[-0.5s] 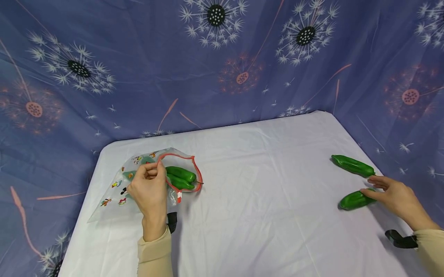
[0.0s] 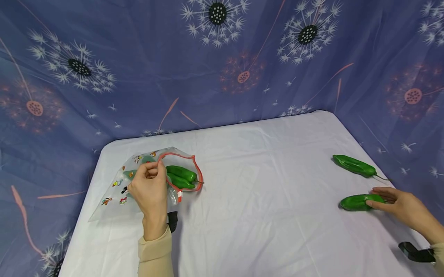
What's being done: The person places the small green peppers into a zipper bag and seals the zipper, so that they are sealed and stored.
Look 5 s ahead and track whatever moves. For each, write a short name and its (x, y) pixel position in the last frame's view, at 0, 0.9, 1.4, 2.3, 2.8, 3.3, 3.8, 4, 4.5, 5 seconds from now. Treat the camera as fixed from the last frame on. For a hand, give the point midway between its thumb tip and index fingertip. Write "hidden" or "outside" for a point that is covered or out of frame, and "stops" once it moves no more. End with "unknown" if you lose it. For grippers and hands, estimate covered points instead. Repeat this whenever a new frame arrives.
small green pepper: (362, 202) (360, 197) (351, 185) (320, 167) (302, 162) (279, 157) (257, 154) (250, 153) (233, 155) (213, 162)
right hand: (374, 197) (379, 204) (368, 190) (335, 172) (316, 166) (293, 160) (273, 157) (265, 156) (248, 157) (228, 164)

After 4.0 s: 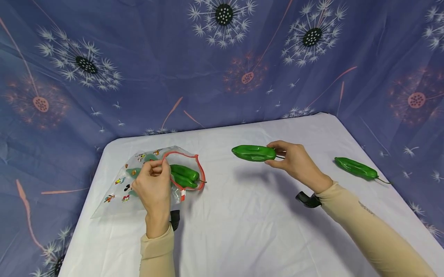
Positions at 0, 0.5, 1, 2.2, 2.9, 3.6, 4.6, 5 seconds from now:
small green pepper: (254, 153) (237, 155) (217, 161) (188, 173) (180, 174) (177, 175) (180, 179) (180, 179)
right hand: (268, 157) (251, 157) (231, 164) (200, 175) (185, 177) (177, 175) (217, 156) (233, 151)

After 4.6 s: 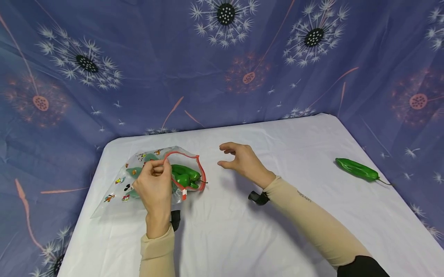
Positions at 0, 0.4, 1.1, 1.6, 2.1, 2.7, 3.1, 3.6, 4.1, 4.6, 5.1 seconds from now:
right hand: (218, 157) (234, 151) (272, 142) (300, 140) (329, 142) (360, 150) (376, 161) (375, 169) (376, 175) (377, 179) (371, 171)

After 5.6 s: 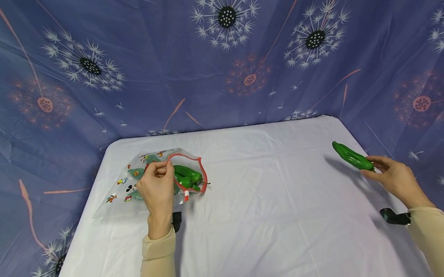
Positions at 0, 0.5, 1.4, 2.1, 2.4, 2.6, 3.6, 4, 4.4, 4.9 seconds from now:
small green pepper: (352, 156) (346, 146) (320, 139) (289, 138) (276, 137) (268, 138) (227, 146) (210, 156) (204, 163) (194, 169)
right hand: (369, 164) (361, 151) (332, 146) (302, 143) (290, 142) (283, 143) (242, 151) (225, 159) (219, 165) (210, 172)

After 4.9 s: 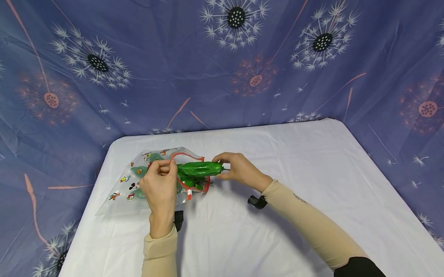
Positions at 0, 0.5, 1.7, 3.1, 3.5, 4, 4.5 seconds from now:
clear cartoon-printed zipper bag with red seal: (155, 178) (154, 178) (156, 179) (186, 169) (196, 175) (203, 180) (201, 175)
small green pepper: (200, 168) (191, 168) (180, 164) hidden hidden hidden hidden
left hand: (170, 162) (171, 163) (170, 162) (183, 149) (233, 176) (247, 199) (240, 224)
right hand: (214, 171) (202, 171) (193, 166) (214, 137) (236, 149) (245, 157) (239, 147)

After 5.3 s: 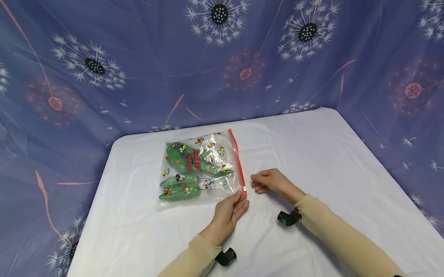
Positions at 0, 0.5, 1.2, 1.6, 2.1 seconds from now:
left hand: (242, 194) (246, 196) (246, 200) (246, 203) (245, 205)
right hand: (252, 182) (244, 196) (242, 182) (238, 158) (232, 139)

